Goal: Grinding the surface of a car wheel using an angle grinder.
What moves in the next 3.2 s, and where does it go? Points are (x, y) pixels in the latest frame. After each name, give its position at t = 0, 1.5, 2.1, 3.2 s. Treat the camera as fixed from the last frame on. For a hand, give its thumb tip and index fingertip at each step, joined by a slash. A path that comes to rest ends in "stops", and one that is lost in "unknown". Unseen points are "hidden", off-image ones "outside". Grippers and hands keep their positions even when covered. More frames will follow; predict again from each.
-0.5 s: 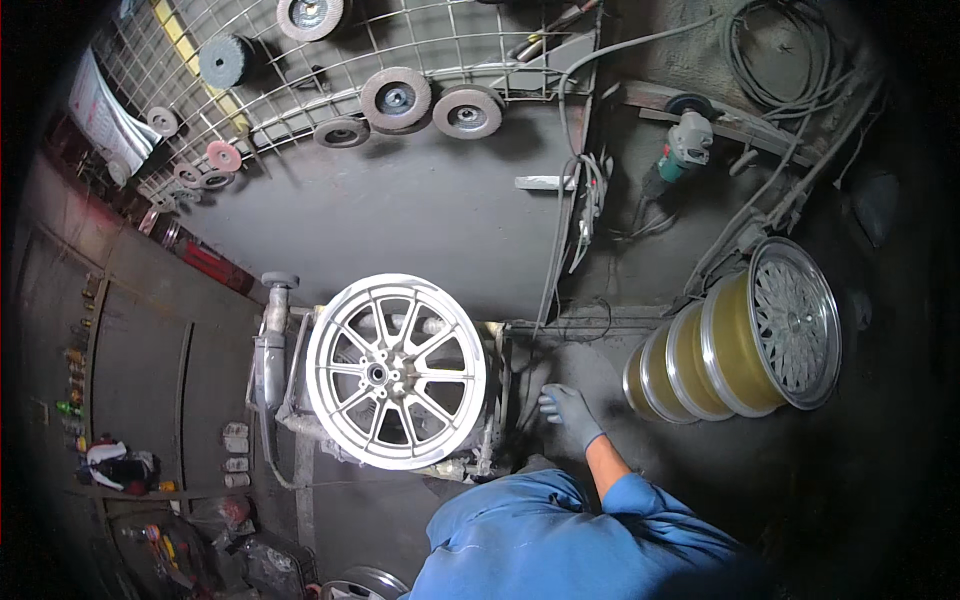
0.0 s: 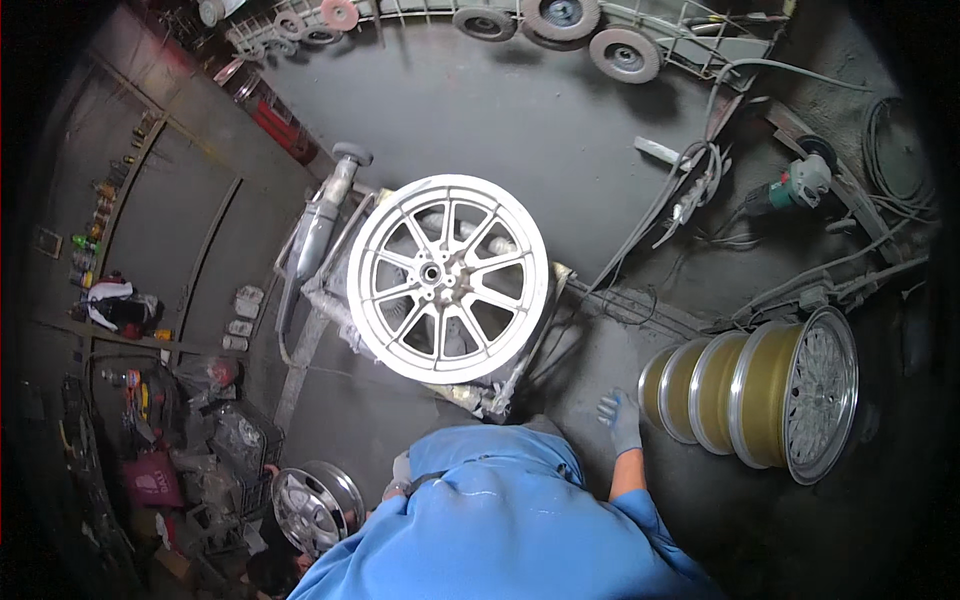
left hand: (421, 457)/(419, 458) (388, 429)/(391, 432) (387, 422)/(394, 426) (389, 399)/(392, 405)
right hand: (615, 389)/(607, 388) (550, 458)/(549, 458) (547, 445)/(540, 450) (761, 222)/(745, 219)

